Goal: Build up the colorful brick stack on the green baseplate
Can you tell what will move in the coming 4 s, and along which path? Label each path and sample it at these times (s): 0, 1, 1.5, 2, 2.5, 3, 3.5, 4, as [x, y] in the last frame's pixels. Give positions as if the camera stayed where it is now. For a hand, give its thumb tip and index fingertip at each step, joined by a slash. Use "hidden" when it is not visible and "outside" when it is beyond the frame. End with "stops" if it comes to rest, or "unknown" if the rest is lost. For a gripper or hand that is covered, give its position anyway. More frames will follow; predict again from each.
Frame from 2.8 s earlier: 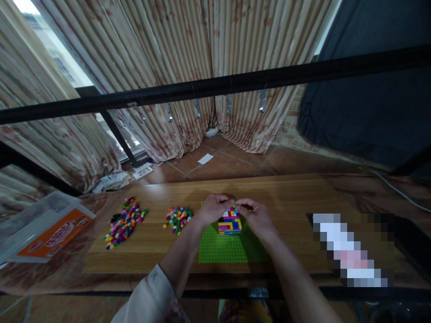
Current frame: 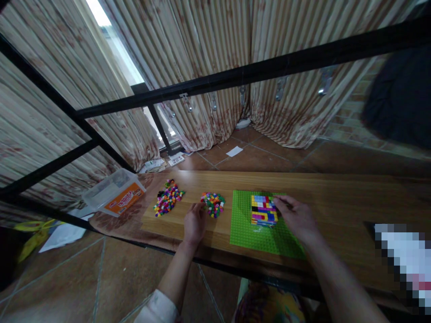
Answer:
small dark brick: [203, 202] [269, 203] [271, 199] [273, 196] [272, 195] hidden hidden hidden
left hand: [205, 211]/[207, 207] [267, 209]/[272, 198] [262, 189]/[267, 186] [270, 197]/[272, 191] [272, 197]/[274, 193] [267, 191]/[265, 184] [236, 260]/[238, 243] outside/[209, 322]
right hand: [274, 199]/[272, 199] [273, 205]/[268, 205] [274, 200]/[271, 200] [270, 200]/[273, 199] [273, 195]/[271, 196] [278, 194]/[273, 193] [309, 221]/[299, 220] [321, 304]/[311, 282]

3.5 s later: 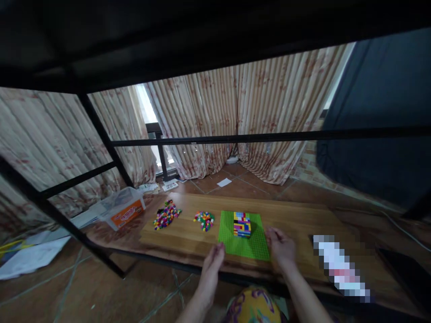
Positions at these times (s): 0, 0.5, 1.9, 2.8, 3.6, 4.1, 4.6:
left hand: [222, 250]/[223, 246] [198, 301]/[201, 294] [202, 227]/[205, 226] [199, 223]/[201, 224] [204, 223]/[208, 222] [206, 219]/[209, 219] [231, 222]/[230, 224]
right hand: [268, 227]/[265, 230] [273, 278]/[271, 271] [222, 246]/[218, 250] [221, 250]/[220, 257] [220, 249]/[217, 256] [220, 248]/[216, 254] [230, 226]/[229, 220]

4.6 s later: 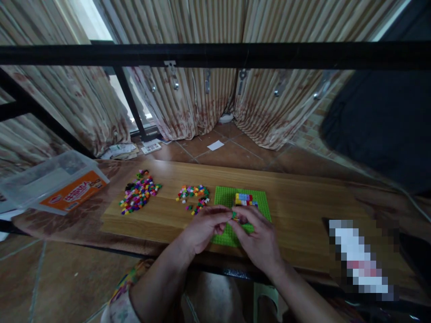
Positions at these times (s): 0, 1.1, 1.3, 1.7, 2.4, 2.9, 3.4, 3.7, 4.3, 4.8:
small green brick: [234, 215] [224, 205] [225, 206] [228, 210] [239, 206] hidden hidden hidden hidden hidden
small teal brick: hidden hidden hidden hidden hidden hidden hidden hidden [227, 198] [243, 201]
left hand: [235, 216]/[232, 216] [230, 204]/[234, 198] [231, 205]/[237, 199] [234, 207]/[243, 202] [236, 207]/[244, 203] [233, 206]/[242, 203] [184, 196]/[188, 195] [190, 197]/[191, 196] [229, 200]/[226, 201] [239, 205]/[237, 204]
right hand: [233, 220]/[230, 211] [243, 204]/[241, 198] [243, 204]/[241, 197] [250, 198]/[248, 191] [242, 197]/[242, 191] [241, 197]/[241, 192] [253, 193]/[252, 190] [254, 193]/[252, 191] [242, 206]/[240, 196] [245, 205]/[241, 197]

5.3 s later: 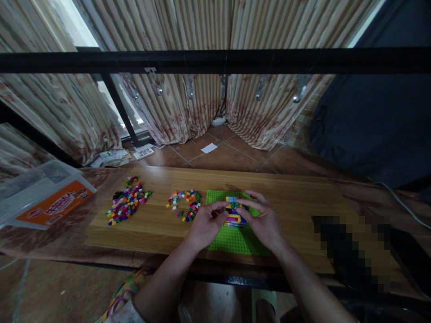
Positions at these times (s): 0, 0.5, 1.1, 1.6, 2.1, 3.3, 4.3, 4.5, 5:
left hand: [229, 213]/[232, 207] [230, 214]/[234, 207] [229, 215]/[233, 205] [228, 216]/[233, 208] [228, 218]/[235, 208] [189, 199]/[191, 203] [225, 203]/[228, 205] [227, 205]/[231, 204] [230, 205]/[230, 204]
right hand: [238, 209]/[236, 202] [237, 210]/[236, 201] [240, 209]/[238, 209] [243, 202]/[244, 197] [235, 202]/[239, 196] [249, 195]/[247, 194] [243, 199]/[238, 195] [240, 200]/[236, 196] [233, 200]/[233, 195]

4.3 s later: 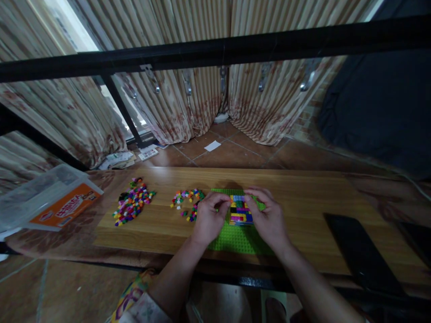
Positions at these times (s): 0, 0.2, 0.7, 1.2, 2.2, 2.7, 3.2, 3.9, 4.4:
left hand: [229, 202]/[233, 204] [231, 203]/[236, 203] [235, 204]/[235, 203] [236, 205]/[232, 203] [180, 192]/[181, 193] [181, 200]/[189, 199] [183, 207]/[187, 202] [190, 203]/[195, 202] [192, 199]/[191, 199]
right hand: [248, 197]/[243, 193] [245, 198]/[241, 194] [237, 199]/[237, 193] [234, 198]/[235, 194] [243, 198]/[244, 193] stops

